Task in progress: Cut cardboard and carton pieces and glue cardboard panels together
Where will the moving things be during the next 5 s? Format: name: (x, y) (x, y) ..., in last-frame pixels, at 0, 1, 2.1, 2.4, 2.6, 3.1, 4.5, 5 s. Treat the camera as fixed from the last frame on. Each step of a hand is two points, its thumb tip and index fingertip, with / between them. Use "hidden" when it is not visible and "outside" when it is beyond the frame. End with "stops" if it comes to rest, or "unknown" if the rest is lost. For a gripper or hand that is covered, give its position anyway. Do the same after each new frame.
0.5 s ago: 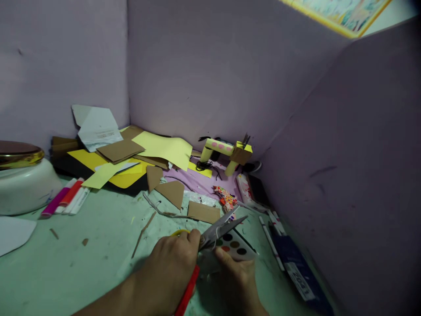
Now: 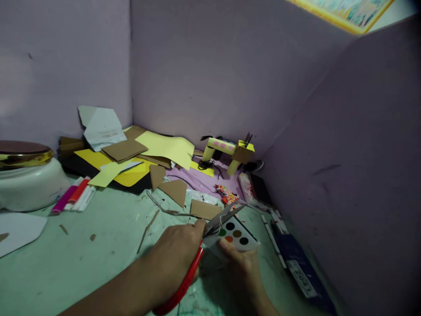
scissors with red and yellow handles: (203, 239) (182, 209) (187, 222) (196, 233) (194, 227) (197, 237) (202, 240) (181, 216)
folded carton piece with colored dots: (234, 239) (210, 256) (234, 229) (230, 232) (225, 230) (254, 226) hidden (237, 224)
left hand: (186, 265)/(204, 238) (202, 218)/(193, 213) (213, 229)/(201, 221) (209, 246)/(207, 234) (206, 236)/(207, 229) (180, 241)/(200, 218) (183, 249)/(202, 241) (187, 214)/(190, 214)
right hand: (220, 239)/(217, 231) (211, 264)/(200, 238) (231, 237)/(224, 222) (224, 243)/(216, 217) (223, 241)/(217, 219) (250, 230)/(250, 221) unknown

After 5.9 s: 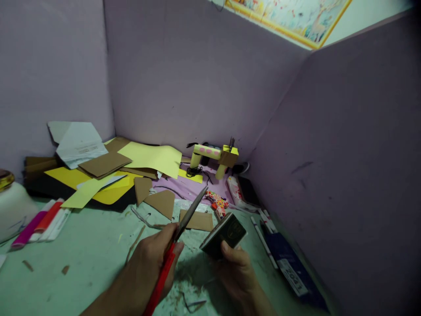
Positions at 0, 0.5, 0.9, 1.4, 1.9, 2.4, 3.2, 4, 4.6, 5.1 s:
scissors with red and yellow handles: (174, 241) (185, 248) (186, 251) (189, 252) (191, 253) (189, 247) (136, 214) (140, 211) stops
folded carton piece with colored dots: (224, 237) (234, 236) (234, 238) (236, 243) (236, 240) (230, 235) (216, 232) (195, 251) (203, 252) (214, 260)
left hand: (179, 241)/(184, 241) (168, 261)/(187, 233) (171, 266)/(187, 239) (162, 267)/(185, 243) (167, 262)/(187, 253) (170, 260)/(190, 234) (140, 213)/(142, 207) (180, 247)/(184, 223) (167, 249)/(182, 256) (194, 299)/(195, 298)
right hand: (222, 244)/(219, 226) (228, 239)/(227, 219) (227, 241)/(225, 222) (225, 246)/(224, 228) (226, 240)/(227, 225) (223, 239)/(222, 225) (210, 244)/(211, 228) (215, 243)/(207, 219) (223, 221)/(210, 220) (223, 222)/(216, 218)

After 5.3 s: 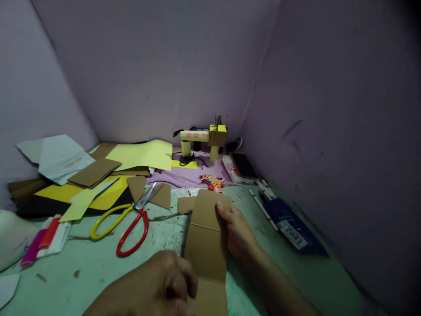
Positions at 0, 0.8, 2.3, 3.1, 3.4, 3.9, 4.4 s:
folded carton piece with colored dots: (207, 250) (201, 254) (198, 254) (191, 274) (186, 275) (191, 268) (197, 268)
left hand: (190, 311)/outside (167, 252)/(178, 251) (186, 246)/(191, 246) (171, 278)/(176, 272) (185, 240)/(185, 247) (195, 229)/(193, 221) (190, 231)/(190, 230)
right hand: (214, 202)/(209, 200) (224, 197)/(212, 194) (219, 197)/(207, 204) (222, 257)/(205, 255) (198, 282)/(192, 236) (192, 238)/(191, 221) (190, 249)/(190, 236)

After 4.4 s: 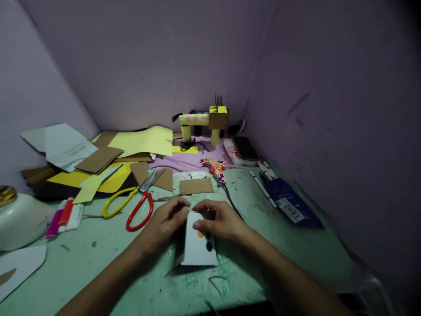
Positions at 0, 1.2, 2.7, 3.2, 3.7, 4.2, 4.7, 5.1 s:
folded carton piece with colored dots: (198, 239) (201, 248) (192, 213) (192, 217) (190, 207) (197, 214) (198, 225) (194, 213)
left hand: (190, 208)/(191, 207) (200, 237)/(190, 229) (180, 200)/(182, 198) (173, 202)/(173, 200) (170, 196)/(171, 192) (188, 207)/(185, 199) (185, 204)/(185, 198) (189, 208)/(180, 192)
right hand: (191, 224)/(192, 214) (209, 249)/(213, 228) (204, 239)/(193, 198) (204, 241)/(193, 208) (210, 210)/(199, 194) (216, 197)/(205, 193) (206, 219)/(197, 215) (214, 208)/(204, 190)

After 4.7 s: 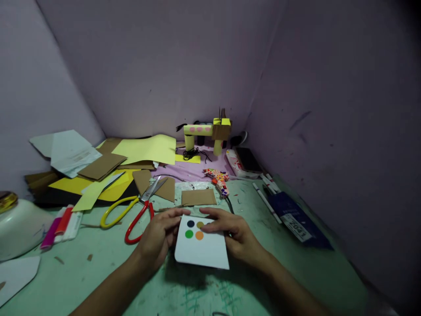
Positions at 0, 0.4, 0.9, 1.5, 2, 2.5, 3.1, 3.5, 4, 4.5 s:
folded carton piece with colored dots: (201, 241) (197, 228) (202, 228) (201, 250) (200, 245) (197, 250) (205, 227) (207, 218) (210, 225) (212, 222)
left hand: (188, 217)/(188, 211) (192, 222)/(183, 203) (196, 231)/(190, 226) (200, 238)/(194, 244) (195, 243)/(191, 255) (188, 222)/(190, 245) (192, 219)/(190, 204) (196, 218)/(194, 206) (203, 237)/(209, 219) (198, 231)/(204, 210)
right hand: (209, 234)/(201, 230) (219, 224)/(208, 203) (209, 238)/(213, 239) (207, 254)/(212, 253) (202, 251)/(200, 255) (202, 246)/(211, 255) (209, 220)/(202, 218) (211, 218)/(205, 213) (208, 229)/(202, 218) (208, 228)/(205, 210)

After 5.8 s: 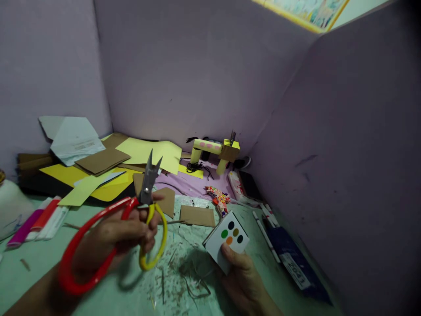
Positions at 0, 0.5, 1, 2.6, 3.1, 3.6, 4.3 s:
scissors with red and yellow handles: (143, 204) (179, 247) (194, 255) (192, 259) (196, 255) (194, 252) (198, 248)
folded carton piece with colored dots: (226, 241) (237, 239) (243, 245) (241, 250) (240, 251) (238, 251) (240, 246)
left hand: (154, 220)/(163, 199) (176, 259)/(194, 235) (176, 274)/(192, 237) (173, 273)/(190, 263) (175, 277)/(190, 266) (177, 276)/(192, 259) (183, 267)/(193, 260)
right hand: (223, 246)/(220, 230) (234, 242)/(234, 228) (238, 250)/(231, 229) (235, 253)/(231, 235) unknown

